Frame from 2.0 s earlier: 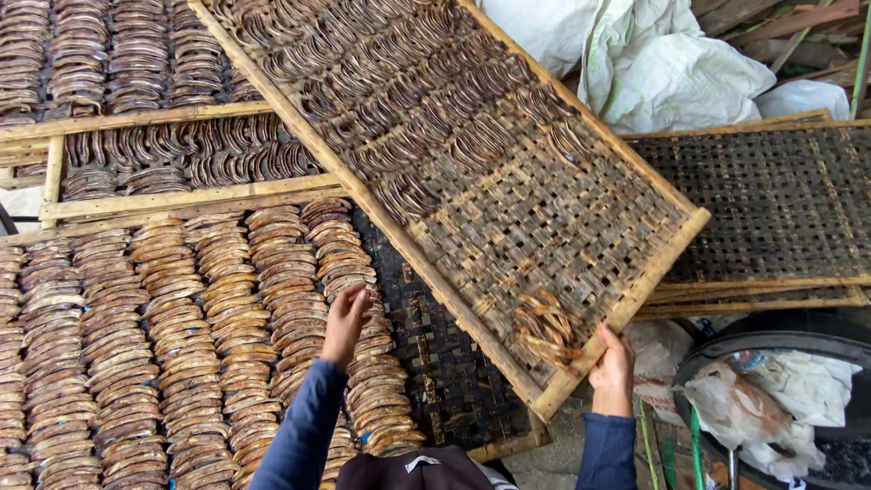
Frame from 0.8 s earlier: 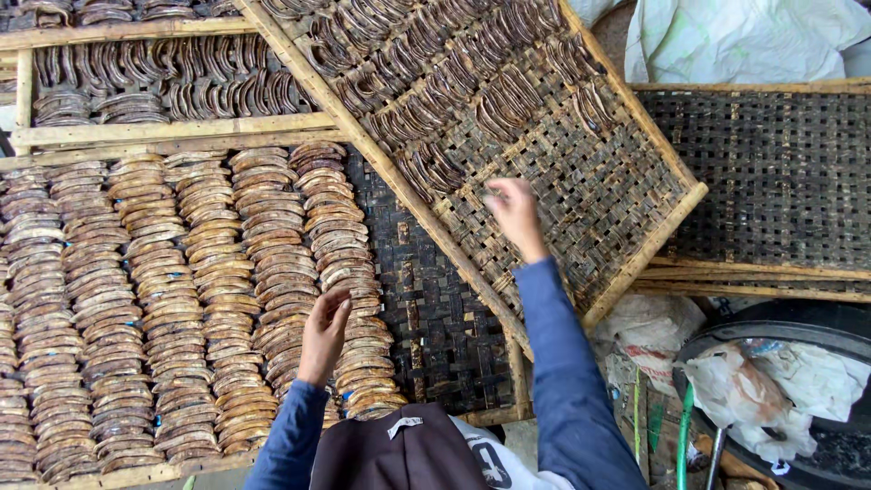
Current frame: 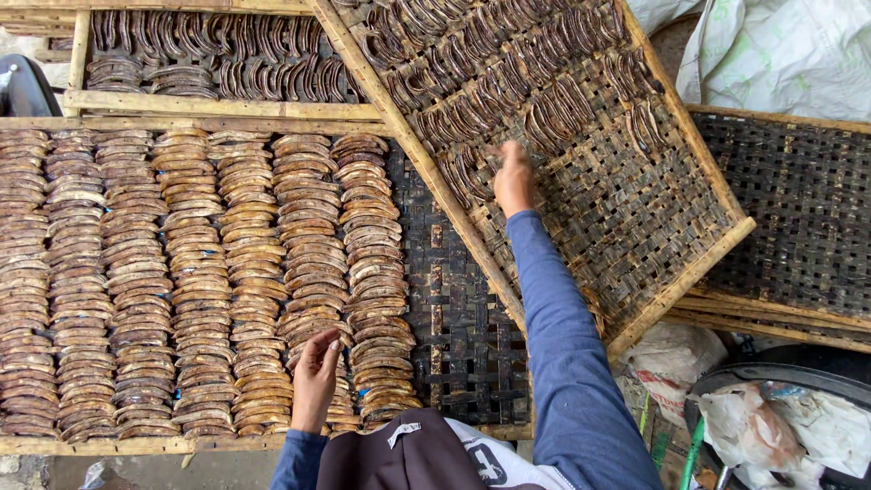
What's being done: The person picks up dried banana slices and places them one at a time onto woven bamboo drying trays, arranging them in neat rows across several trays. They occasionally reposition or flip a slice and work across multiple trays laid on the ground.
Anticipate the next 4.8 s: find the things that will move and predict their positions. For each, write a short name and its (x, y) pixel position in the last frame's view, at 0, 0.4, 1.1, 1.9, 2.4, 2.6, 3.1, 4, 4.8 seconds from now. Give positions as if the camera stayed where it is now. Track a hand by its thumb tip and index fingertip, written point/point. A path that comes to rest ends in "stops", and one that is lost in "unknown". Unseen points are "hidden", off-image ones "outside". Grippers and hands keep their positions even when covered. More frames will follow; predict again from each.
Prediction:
small stack of dried banana slices: (472, 177) (461, 170) (500, 184) (458, 413) (468, 415) (467, 408) (468, 400) (461, 402) (459, 417)
left hand: (335, 345)/(337, 334) (347, 342)/(348, 330) (395, 303)/(397, 291) (442, 404)/(451, 389) (458, 411)/(462, 383) (453, 398)/(461, 370) (448, 382)/(445, 364) (443, 379)/(445, 368) (422, 353)/(424, 347)
right hand: (511, 160)/(507, 141) (452, 191)/(446, 173) (504, 185)/(502, 172) (467, 411)/(470, 394) (471, 399)/(479, 384) (474, 388)/(480, 374) (466, 371)/(468, 362) (465, 373)/(466, 368) (476, 221)/(472, 211)

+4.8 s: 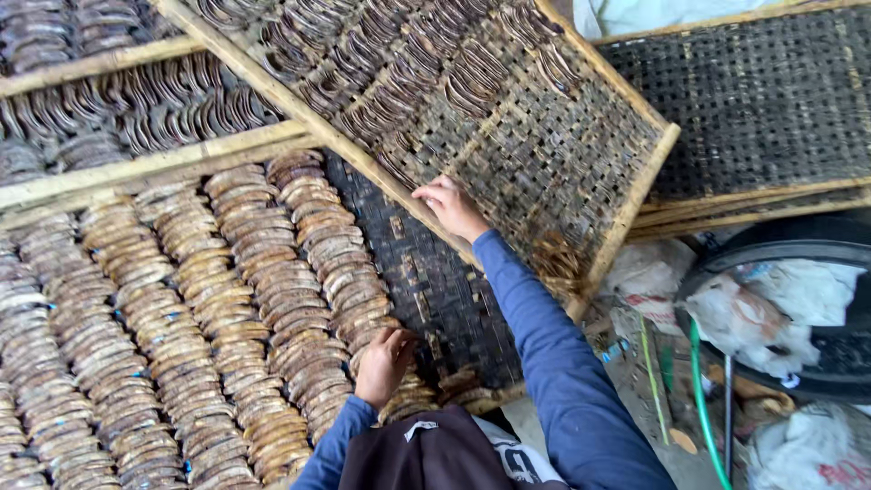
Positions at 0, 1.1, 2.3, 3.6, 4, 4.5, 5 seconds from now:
few dried banana slices: (401, 161) (405, 172) (438, 329) (451, 382) stops
bunch of curved dried banana slices: (470, 90) (470, 90) (470, 90) (470, 90) (458, 106) (460, 99) (470, 81)
left hand: (413, 343)/(413, 337) (386, 336)/(386, 329) (435, 340)/(433, 316) (396, 370)/(397, 361) (363, 382)/(360, 375) (372, 376)/(371, 366) (378, 363)/(377, 353)
right hand: (426, 203)/(418, 194) (418, 189)/(416, 183) (450, 320)/(447, 322) (457, 158)/(469, 143) (453, 138)/(463, 114) (473, 129)/(449, 112) (475, 93)/(479, 88)

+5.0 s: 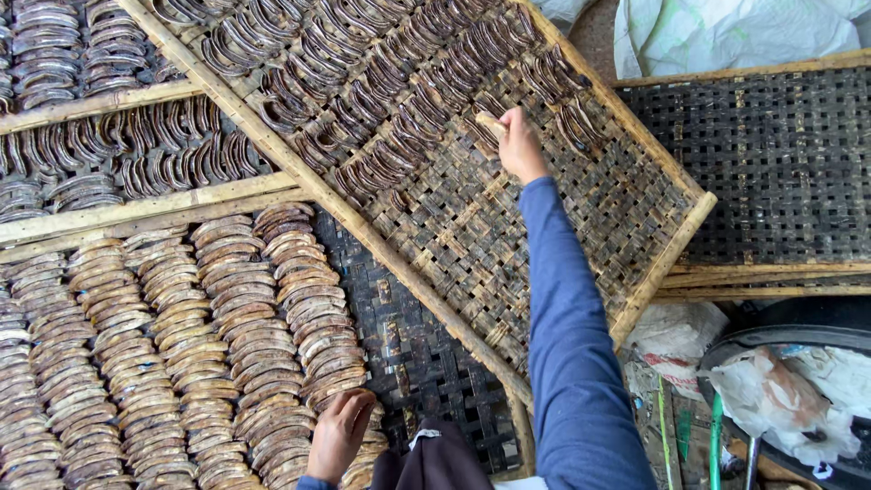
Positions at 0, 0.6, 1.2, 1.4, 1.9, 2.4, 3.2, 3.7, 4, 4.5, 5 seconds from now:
bunch of curved dried banana slices: (490, 128) (423, 392) (445, 422) (441, 420) (436, 423) (429, 440) (429, 440) hidden hidden hidden hidden
single dried banana slice: hidden hidden hidden hidden hidden hidden (492, 135) (485, 143) (487, 144) (468, 200) (436, 402)
left hand: (369, 408)/(370, 398) (431, 391)/(432, 369) (443, 406)/(444, 389) (438, 400)/(445, 382) (432, 398)/(425, 401) (420, 400)/(418, 395) (375, 405)/(375, 399) (361, 421)/(365, 409) (364, 420)/(365, 405) (378, 377)/(377, 365) (417, 415)/(419, 399)
right hand: (499, 130)/(504, 126) (448, 378)/(442, 369) (464, 401)/(467, 386) (465, 399)/(467, 384) (463, 395)/(461, 380) (460, 391)/(459, 389) (490, 185)/(510, 157) (501, 149)/(508, 141) (505, 156)/(513, 151) (483, 204)/(486, 197) (449, 394)/(452, 387)

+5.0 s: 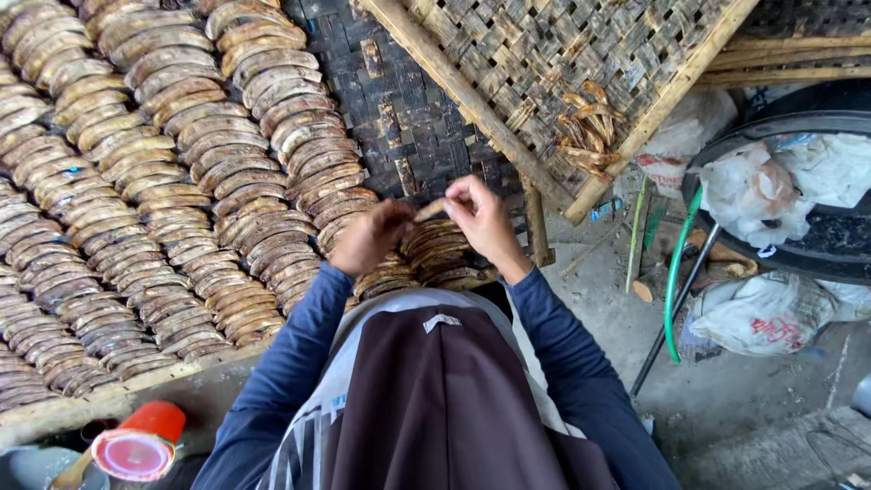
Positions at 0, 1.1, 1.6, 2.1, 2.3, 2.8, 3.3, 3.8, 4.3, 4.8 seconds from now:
single dried banana slice: (431, 210) (407, 240) hidden hidden hidden hidden hidden hidden hidden hidden
pair of thin dried banana slices: outside outside outside outside outside (419, 182) (432, 185) (428, 190) (413, 204) (413, 204)
left hand: (410, 224)/(411, 208) (355, 234)/(352, 224) (345, 243)/(341, 233) (353, 225)/(350, 215) (360, 213)/(356, 204) (411, 184)/(406, 156) (418, 183)/(417, 169) (412, 186)/(410, 175) (387, 208)/(386, 194) (370, 213)/(368, 200)
right hand: (445, 200)/(449, 193) outside outside outside outside (451, 174)/(451, 167) (458, 166)/(461, 157) (464, 164)/(459, 159) outside outside

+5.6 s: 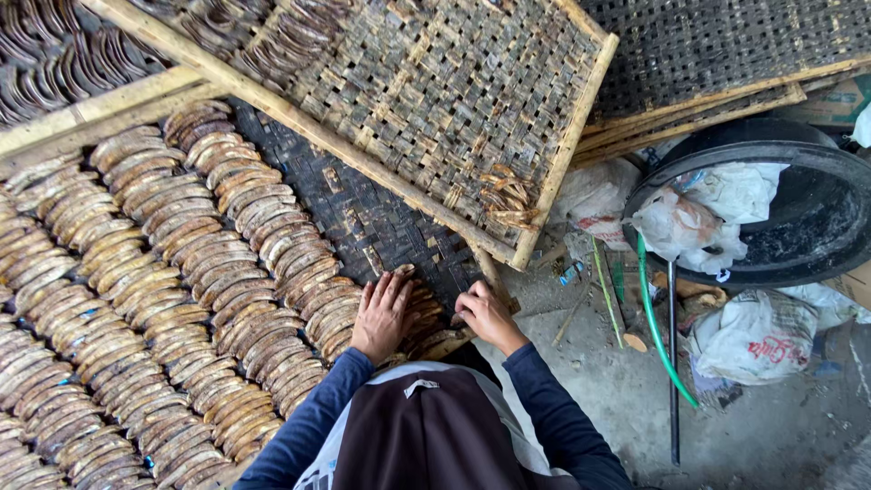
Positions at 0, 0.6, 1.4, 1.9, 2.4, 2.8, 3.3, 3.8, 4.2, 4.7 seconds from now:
handful of dark dried banana slices: (267, 57) (267, 57) (259, 44) (273, 28) (279, 15) (297, 6) (336, 10) (310, 7) (332, 163) (446, 275)
left hand: (416, 314)/(408, 279) (401, 302)/(398, 276) (333, 300)/(326, 285) (321, 292)/(318, 275) (323, 298)/(319, 284) (319, 299)/(316, 285) (322, 291)/(318, 277) (320, 298)/(316, 285) (351, 252)/(339, 232) (438, 307)/(433, 302)
right hand: (462, 313)/(461, 311) (435, 232)/(436, 220) (279, 113)/(272, 86) (300, 84)/(291, 72) (309, 65)/(304, 37) (321, 59)/(316, 39) (359, 38)/(360, 33) (329, 51)/(337, 35) (380, 191)/(375, 184) (456, 287)/(453, 274)

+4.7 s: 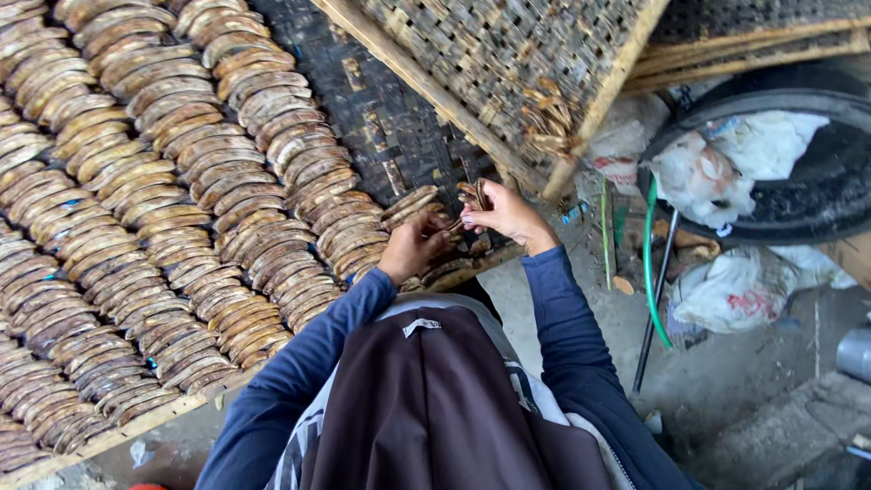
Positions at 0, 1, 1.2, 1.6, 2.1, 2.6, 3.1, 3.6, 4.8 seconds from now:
handful of dark dried banana slices: (470, 201) (466, 212) (467, 209) (462, 204) (466, 196) (467, 200) (466, 201) (456, 200) (445, 209)
left hand: (446, 235)/(441, 231) (446, 232)/(445, 212) (446, 223)/(443, 207) (438, 219)/(435, 215) (450, 204)/(445, 193) (447, 220)/(444, 208) (438, 226)/(438, 215) (440, 227)/(428, 208) (436, 217)/(431, 198)

